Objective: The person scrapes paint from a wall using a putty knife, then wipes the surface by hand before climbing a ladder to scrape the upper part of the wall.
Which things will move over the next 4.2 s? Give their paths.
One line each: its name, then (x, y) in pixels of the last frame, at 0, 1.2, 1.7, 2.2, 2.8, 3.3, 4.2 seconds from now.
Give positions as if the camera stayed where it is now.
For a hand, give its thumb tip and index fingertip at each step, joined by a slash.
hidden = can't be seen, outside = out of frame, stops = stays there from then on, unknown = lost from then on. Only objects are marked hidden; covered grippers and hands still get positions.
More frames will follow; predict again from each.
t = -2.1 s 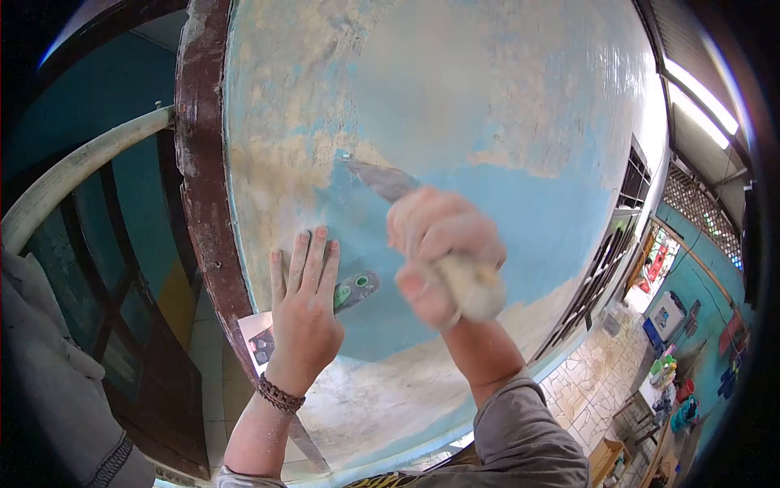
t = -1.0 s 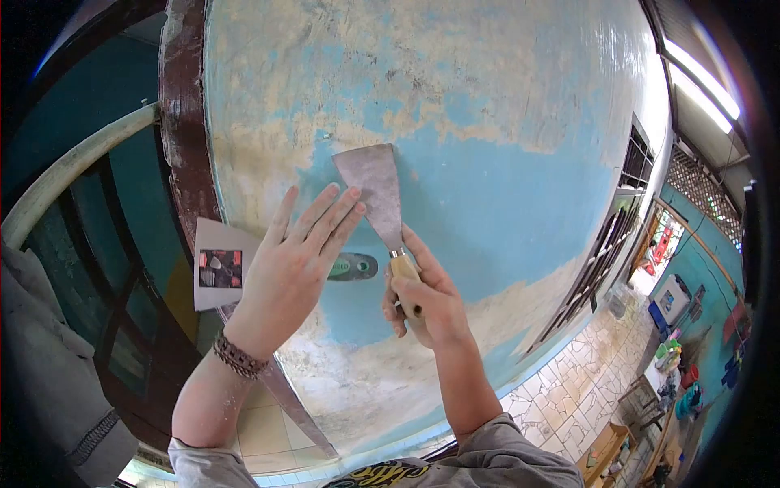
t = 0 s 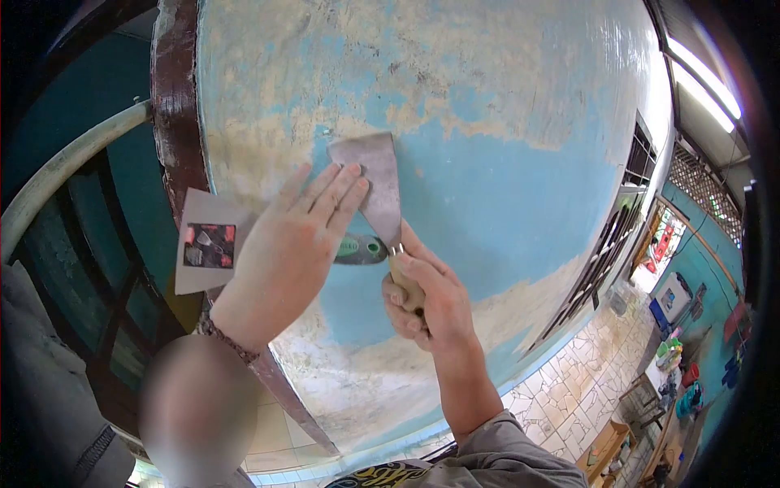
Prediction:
putty knife with wooden handle: (385, 220) (381, 224) (373, 230) (367, 228) (354, 229) (349, 233) (360, 234)
wide scraper with gray-green handle and label: (341, 248) (338, 249) (331, 251) (324, 248) (314, 243) (315, 244) (325, 253)
left hand: (320, 233)/(359, 179) (317, 231)/(354, 177) (310, 236)/(349, 182) (300, 230)/(342, 177) (288, 223)/(336, 169) (293, 226)/(333, 175) (304, 243)/(338, 185)
right hand: (403, 256)/(386, 218) (399, 259)/(383, 221) (388, 262)/(376, 225) (381, 263)/(366, 223) (363, 262)/(352, 222) (357, 268)/(351, 230) (375, 268)/(362, 235)

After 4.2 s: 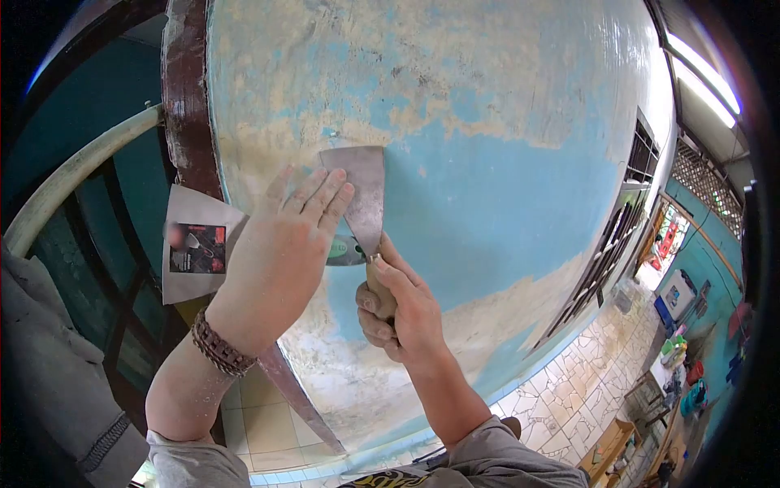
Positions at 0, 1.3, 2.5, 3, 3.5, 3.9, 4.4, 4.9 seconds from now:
putty knife with wooden handle: (367, 231) (379, 239) (319, 214) (324, 210) (316, 209) (314, 208) (318, 210) (317, 215)
wide scraper with gray-green handle and label: (334, 249) (319, 281) (273, 260) (281, 258) (274, 262) (273, 259) (281, 262) (278, 264)
left hand: (313, 239)/(345, 184) (296, 263)/(322, 204) (258, 243)/(298, 194) (264, 241)/(304, 191) (254, 243)/(302, 188) (253, 243)/(302, 189) (259, 245)/(306, 192) (256, 247)/(308, 195)
right hand: (381, 262)/(369, 232) (389, 295)/(392, 246) (325, 258)/(328, 221) (333, 248)/(336, 217) (323, 248)/(327, 217) (324, 248)/(327, 216) (323, 253)/(332, 218) (325, 255)/(332, 221)

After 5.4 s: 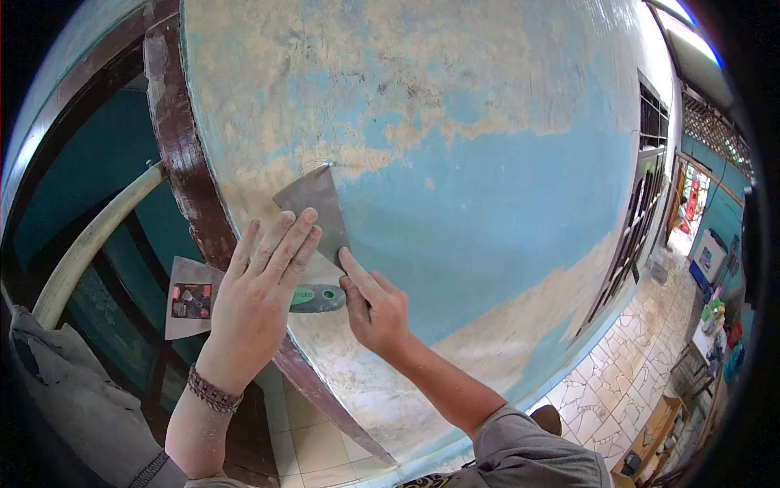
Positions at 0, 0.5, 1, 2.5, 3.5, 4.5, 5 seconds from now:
putty knife with wooden handle: (331, 242) (330, 237) (334, 241) (392, 209) (409, 193) (422, 153) (399, 210)
wide scraper with gray-green handle and label: (299, 298) (298, 290) (303, 298) (381, 287) (369, 287) (351, 297) (338, 316)
left hand: (273, 285)/(313, 229) (273, 277)/(314, 221) (274, 285)/(316, 229) (356, 275)/(390, 216) (347, 275)/(368, 216) (326, 291)/(349, 238) (315, 309)/(337, 257)
right hand: (342, 283)/(344, 249) (341, 280)/(344, 243) (350, 282)/(350, 248) (401, 246)/(400, 205) (421, 227)/(419, 189) (438, 180)/(430, 146) (409, 236)/(409, 204)

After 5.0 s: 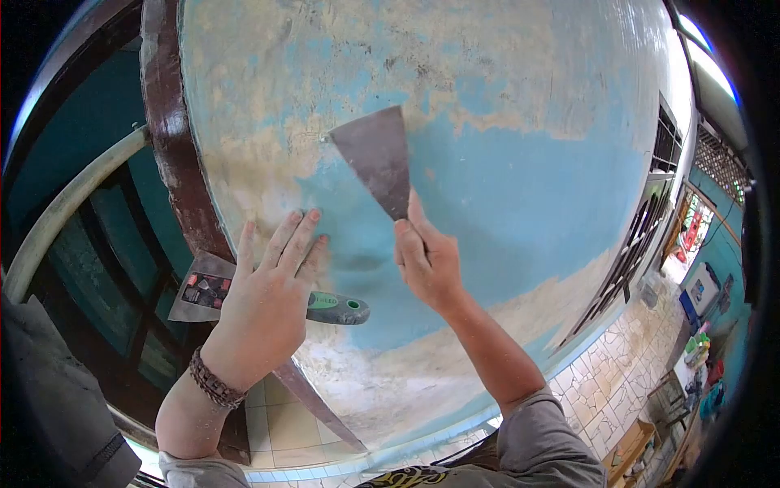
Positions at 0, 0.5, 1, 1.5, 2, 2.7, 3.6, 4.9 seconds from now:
putty knife with wooden handle: (392, 198) (371, 230) (391, 230) (387, 220) (384, 214) (450, 413) (457, 423) (522, 288)
wide scraper with gray-green handle and label: (313, 305) (334, 313) (351, 286) (348, 274) (350, 270) (371, 409) (373, 280) (345, 349)
left hand: (289, 295)/(318, 241) (315, 296)/(331, 234) (317, 261)/(359, 197) (315, 247)/(354, 186) (318, 245)/(354, 184) (379, 420)/(377, 397) (341, 280)/(366, 222) (326, 354)/(331, 300)
right hand: (400, 227)/(405, 192) (385, 256)/(383, 219) (407, 254)/(397, 224) (396, 244)/(386, 217) (397, 239)/(387, 211) (451, 435)/(452, 419) (463, 438)/(466, 425) (575, 241)/(561, 210)

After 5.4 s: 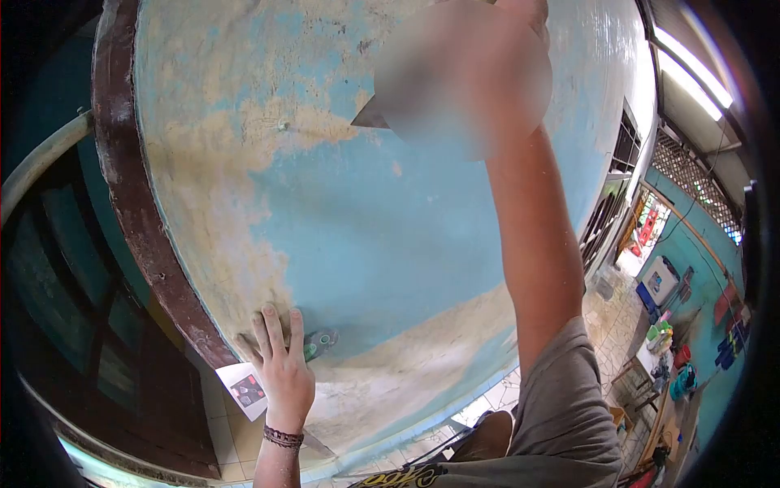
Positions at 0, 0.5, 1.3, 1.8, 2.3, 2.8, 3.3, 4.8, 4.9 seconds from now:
putty knife with wooden handle: (396, 100) (388, 95) (363, 105) (353, 107) (350, 112) (356, 111) (350, 124) (428, 336) (437, 359)
wide scraper with gray-green handle and label: (310, 348) (310, 345) (310, 346) (310, 346) (311, 346) hidden hidden (308, 369) (305, 397)
right hand: outside outside outside outside outside outside outside/(346, 14) (395, 332)/(418, 325) (411, 366)/(430, 366)

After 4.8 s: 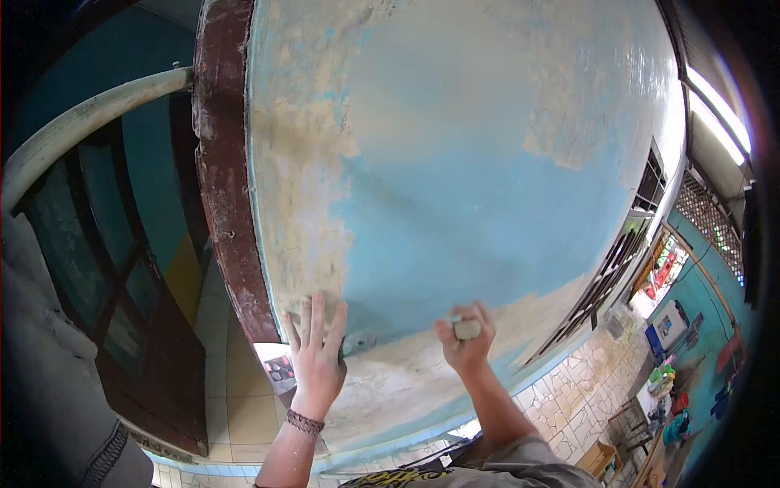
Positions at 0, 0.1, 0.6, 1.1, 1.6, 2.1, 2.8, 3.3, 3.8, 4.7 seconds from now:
putty knife with wooden handle: (461, 327) (458, 356) (431, 355) (358, 332) (351, 313) (360, 311) (360, 300) (429, 345) (507, 406) (482, 440)
wide scraper with gray-green handle and label: (347, 345) (341, 372) (344, 383) (343, 363) (339, 333) (356, 332) (365, 332) (370, 410) (475, 430) (475, 460)
left hand: (327, 348)/(343, 307) (330, 366)/(338, 335) (357, 372)/(355, 362) (333, 355)/(362, 312) (330, 321)/(348, 283) (338, 316)/(351, 279) (339, 312)/(338, 300) (362, 398)/(368, 388) (471, 441)/(479, 425) (345, 480)/(341, 468)
right hand: (433, 320)/(452, 317) (435, 360)/(452, 363) (455, 414)/(455, 387) (377, 371)/(359, 340) (362, 354)/(346, 323) (372, 354)/(356, 318) (374, 351)/(351, 348) (431, 377)/(420, 360) (484, 430)/(496, 425) (481, 459)/(489, 452)

